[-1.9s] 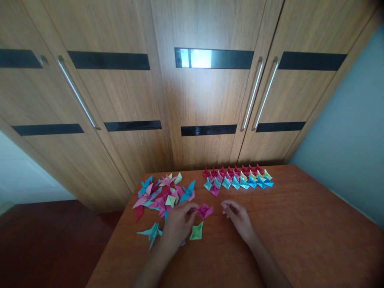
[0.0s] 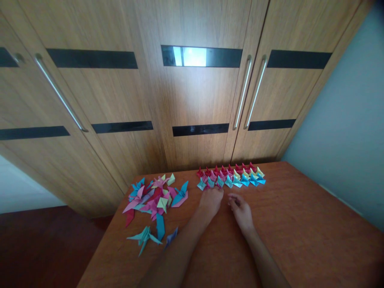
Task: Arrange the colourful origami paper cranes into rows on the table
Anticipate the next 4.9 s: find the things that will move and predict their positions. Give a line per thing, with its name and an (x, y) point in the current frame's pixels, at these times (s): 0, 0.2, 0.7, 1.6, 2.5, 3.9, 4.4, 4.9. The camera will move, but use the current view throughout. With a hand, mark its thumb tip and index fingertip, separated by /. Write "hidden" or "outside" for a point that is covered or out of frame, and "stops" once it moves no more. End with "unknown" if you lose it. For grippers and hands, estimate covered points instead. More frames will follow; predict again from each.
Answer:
magenta origami crane: hidden hidden hidden hidden (159, 193) (216, 217) (222, 218) (227, 193)
pale green origami crane: (162, 203) (162, 203) (162, 203) (165, 221) stops
left hand: (220, 194)/(222, 194) (213, 198)/(215, 196) (150, 196)/(152, 192) (163, 217)/(165, 201) (158, 195)/(158, 197) (208, 220)/(212, 215) (217, 228)/(222, 226) (227, 204)/(232, 204)
right hand: (230, 198)/(228, 195) (230, 199)/(228, 197) (225, 202)/(223, 201) (225, 204)/(223, 203) (225, 204)/(223, 203) (221, 212)/(219, 217) (227, 208)/(224, 212) (242, 200)/(239, 200)

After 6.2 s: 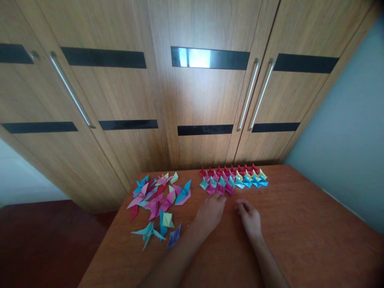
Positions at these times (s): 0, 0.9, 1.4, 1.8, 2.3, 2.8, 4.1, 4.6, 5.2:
magenta origami crane: hidden hidden hidden hidden hidden (151, 203) (210, 230) (228, 220) (245, 194)
left hand: (221, 203)/(225, 203) (155, 220)/(157, 214) (154, 210)/(152, 202) (156, 208)/(152, 203) (149, 209)/(151, 211) (148, 207)/(155, 198) (202, 233)/(210, 230) (223, 228)/(229, 227) (245, 200)/(247, 200)
right hand: (238, 202)/(236, 203) (228, 207)/(225, 209) (228, 207)/(226, 209) (228, 207)/(225, 208) (228, 207)/(225, 209) (228, 208)/(225, 209) (218, 224)/(217, 229) (233, 211)/(229, 211) (249, 209)/(245, 208)

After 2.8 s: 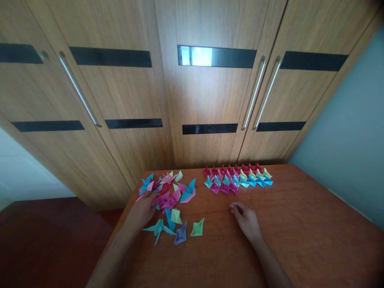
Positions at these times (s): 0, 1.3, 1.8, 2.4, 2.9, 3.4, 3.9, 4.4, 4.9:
magenta origami crane: (157, 200) (217, 227) (234, 218) (251, 192) (248, 190) (245, 188) stops
lavender origami crane: (181, 234) (181, 234) (181, 234) (181, 234) (181, 234) (181, 234) (181, 234) (181, 234) (186, 224)
left hand: (154, 204)/(161, 196) (209, 230)/(217, 227) (230, 225)/(235, 224) (251, 199)/(253, 199) (244, 192)/(247, 194) (236, 199)/(239, 201) (185, 231)/(190, 230) (180, 242)/(185, 237) (189, 236)/(194, 230)
right hand: (234, 206)/(230, 208) (225, 222)/(223, 227) (239, 209)/(234, 209) (255, 207)/(250, 207) (253, 209)/(248, 208) (251, 208)/(247, 209) (247, 196)/(247, 194) (246, 194)/(247, 194) (248, 202)/(248, 204)

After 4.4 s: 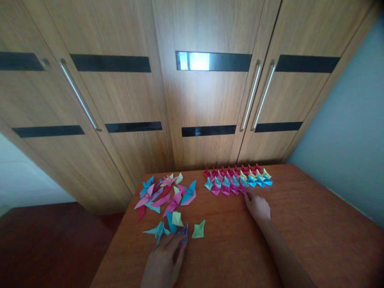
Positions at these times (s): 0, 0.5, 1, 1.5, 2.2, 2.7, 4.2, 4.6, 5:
light green origami crane: (199, 230) (199, 230) (197, 221) (214, 216) (249, 199) (252, 190) stops
pale green origami crane: (177, 218) (177, 218) (176, 213) (175, 212) (175, 212) (175, 212) (180, 211) (179, 211) (184, 211)
lavender origami crane: (184, 234) (187, 226) (185, 215) stops
left hand: (181, 244)/(187, 239) (190, 238)/(195, 232) (187, 224)/(191, 223) (204, 215)/(207, 215) (213, 227)/(218, 227) (213, 229)/(219, 232) (174, 214)/(181, 209) (174, 219)/(181, 210) (174, 216)/(181, 212)
right hand: (246, 195)/(247, 195) (248, 202)/(248, 205) (248, 203)/(246, 205) (240, 213)/(237, 214) (258, 206)/(256, 204) (257, 195)/(259, 195) (251, 203)/(252, 206) stops

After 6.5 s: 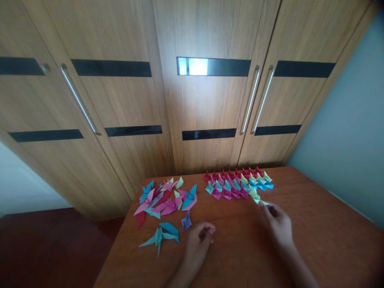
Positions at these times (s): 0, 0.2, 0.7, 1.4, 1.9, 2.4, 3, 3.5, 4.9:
pale green origami crane: (257, 199) (266, 194) (262, 192) stops
pale yellow-green origami crane: (179, 182) (179, 182) (179, 182) (179, 182) (179, 182) (179, 182) hidden hidden (216, 225)
left hand: (212, 229)/(214, 231) (211, 231)/(214, 230) (212, 232)/(215, 231) (211, 233)/(216, 232) (208, 229)/(213, 227) (171, 204)/(174, 200) (184, 183)/(183, 178) (185, 182)/(185, 179) (211, 234)/(214, 220)
right hand: (261, 205)/(259, 205) (269, 198)/(271, 201) (265, 197)/(267, 193) (266, 204)/(267, 205) (237, 211)/(237, 214) (237, 213)/(236, 215) (238, 212)/(236, 215) (238, 211)/(236, 215) (223, 224)/(220, 223)

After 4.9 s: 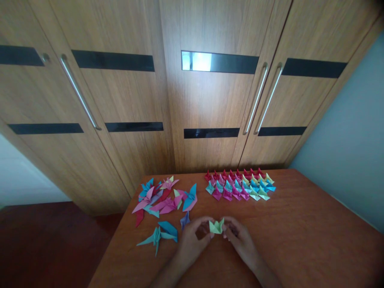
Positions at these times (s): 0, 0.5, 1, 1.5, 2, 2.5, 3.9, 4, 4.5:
pale yellow-green origami crane: (217, 227) (244, 208) (276, 197) (273, 193) stops
lavender origami crane: (185, 221) (185, 221) (185, 221) (185, 221) (185, 221) (187, 224) (212, 235) (213, 234) (289, 193)
left hand: (211, 236)/(214, 222) (208, 235)/(214, 225) (208, 234)/(214, 228) (209, 235)/(215, 229) (207, 231)/(212, 225) (189, 223)/(193, 216) (204, 234)/(209, 227) (202, 233)/(206, 222) (203, 234)/(208, 230)
right hand: (224, 226)/(220, 224) (252, 213)/(251, 214) (280, 202)/(283, 204) (277, 200)/(279, 200) (253, 211)/(253, 211) (226, 218)/(225, 221) (220, 236)/(217, 239) (222, 234)/(220, 237) (293, 201)/(292, 202)

